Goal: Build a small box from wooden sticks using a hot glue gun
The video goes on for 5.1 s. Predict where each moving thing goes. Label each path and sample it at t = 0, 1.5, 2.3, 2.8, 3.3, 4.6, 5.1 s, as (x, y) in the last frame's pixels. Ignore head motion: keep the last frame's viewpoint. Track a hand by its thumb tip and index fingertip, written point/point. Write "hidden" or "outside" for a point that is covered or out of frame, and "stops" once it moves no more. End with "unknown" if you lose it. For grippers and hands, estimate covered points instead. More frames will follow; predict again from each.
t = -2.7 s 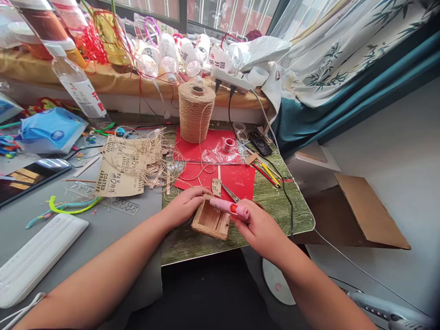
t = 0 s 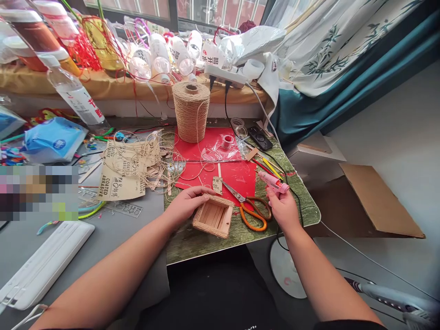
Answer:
small wooden stick box: (213, 216) (212, 222) (212, 222) (212, 222) (212, 222) (202, 227) (205, 228)
left hand: (212, 196)/(215, 195) (204, 185)/(203, 180) (199, 181)/(200, 182) (202, 184)/(199, 183) (192, 175)/(191, 183) (194, 178)/(198, 190) (186, 174)/(189, 185)
right hand: (267, 188)/(266, 181) (265, 187)/(263, 176) (263, 188)/(263, 178) (260, 190)/(260, 182) (258, 203)/(257, 204) (209, 228)/(196, 226) (197, 215)/(196, 218)

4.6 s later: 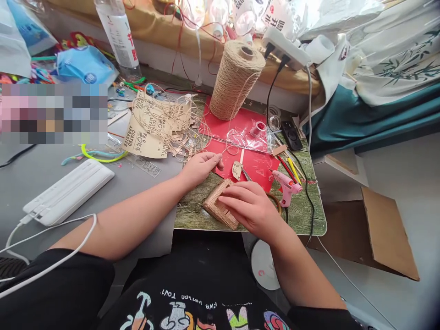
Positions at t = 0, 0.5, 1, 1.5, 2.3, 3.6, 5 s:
small wooden stick box: (220, 204) (220, 205) (226, 198) (226, 198) (227, 199) (224, 199) (226, 190)
loose strand of jute twine: (221, 156) (214, 151) (223, 161) (231, 179) (231, 180) (230, 178) (235, 230)
left hand: (223, 154)/(222, 167) (217, 147)/(214, 159) (227, 166)/(220, 168) (227, 181)/(227, 177) (220, 187)/(226, 179) (229, 178)/(231, 176) (228, 219)/(241, 181)
right hand: (229, 207)/(217, 201) (217, 191)/(215, 194) (232, 179)/(233, 173) (240, 183)/(235, 182) (241, 181)/(236, 178) (237, 178)/(229, 179) (250, 240)/(267, 232)

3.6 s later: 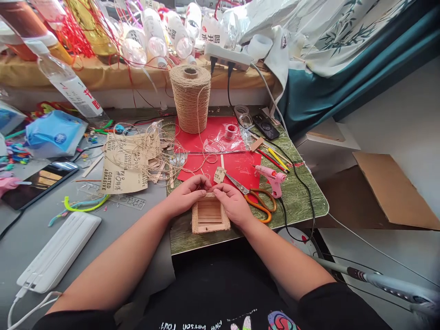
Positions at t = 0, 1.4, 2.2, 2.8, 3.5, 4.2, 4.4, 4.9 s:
small wooden stick box: (210, 213) (209, 203) (209, 203) (209, 203) (209, 200) (212, 202) (211, 206) (200, 213)
loose strand of jute twine: (210, 190) (180, 248) (206, 215) (211, 209) (214, 214) (220, 213) (223, 209) (230, 231)
left hand: (208, 191)/(210, 188) (180, 245)/(188, 204) (174, 219)/(176, 208) (201, 213)/(204, 201) (201, 219)/(208, 217) (216, 222)/(220, 219) (224, 237)/(229, 222) (210, 192)/(213, 188)
right hand: (215, 189)/(211, 191) (236, 250)/(241, 240) (244, 212)/(235, 216) (224, 210)/(220, 209) (224, 219)/(222, 210) (231, 206)/(229, 193) (228, 199)/(227, 193) (225, 209)/(221, 205)

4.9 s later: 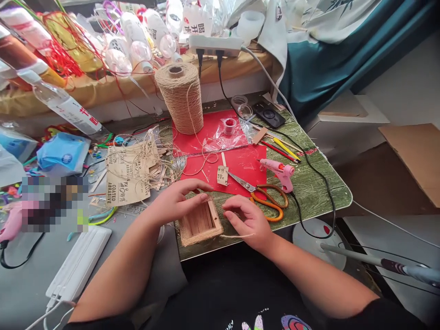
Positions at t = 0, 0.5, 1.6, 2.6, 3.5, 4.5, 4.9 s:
small wooden stick box: (199, 220) (203, 214) (202, 225) (175, 203) (184, 179) (183, 181) (197, 202)
loose strand of jute twine: (234, 237) (205, 250) (199, 261) (217, 238) (200, 227) (208, 228) (221, 232)
left hand: (208, 197)/(212, 192) (194, 181)/(201, 177) (204, 250)/(176, 206) (153, 216)/(172, 200) (160, 183)/(185, 178) (164, 184)/(187, 176) (196, 228)/(169, 186)
right hand: (226, 214)/(222, 209) (233, 261)/(231, 247) (208, 293)/(201, 283) (241, 231)/(229, 233) (221, 226)/(215, 226) (225, 229)/(218, 229) (242, 234)/(227, 231)

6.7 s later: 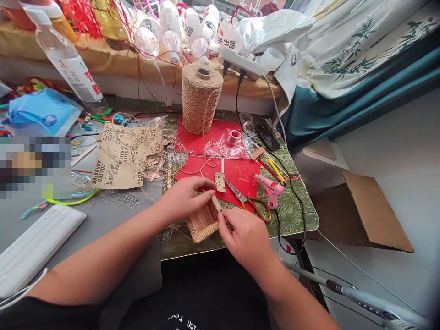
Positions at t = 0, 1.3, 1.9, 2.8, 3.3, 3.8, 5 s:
pink hot glue gun: (270, 188) (270, 188) (270, 188) (270, 188) (271, 186) (257, 209) (244, 214)
loose strand of jute twine: (219, 215) (227, 219) (225, 220) (224, 236) stops
left hand: (216, 195)/(219, 189) (215, 195)/(216, 194) (217, 195)/(216, 194) (214, 196)/(216, 193) (210, 198)/(216, 194) stops
right hand: (222, 217)/(224, 229) (232, 221)/(227, 222) (231, 230)/(223, 219) (263, 228)/(266, 216) (262, 191)/(263, 181) (246, 214)/(242, 204) (239, 220)/(247, 223)

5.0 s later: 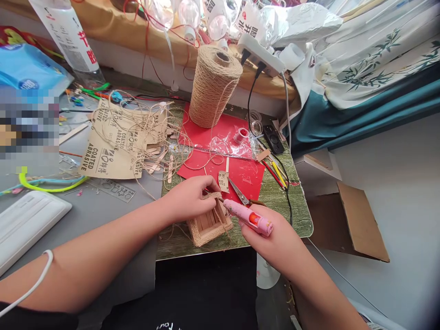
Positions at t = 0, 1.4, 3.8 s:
pink hot glue gun: (250, 218) (256, 229) (277, 180)
right hand: (246, 225)/(257, 231) (255, 236)/(257, 243) (275, 188)/(284, 182)

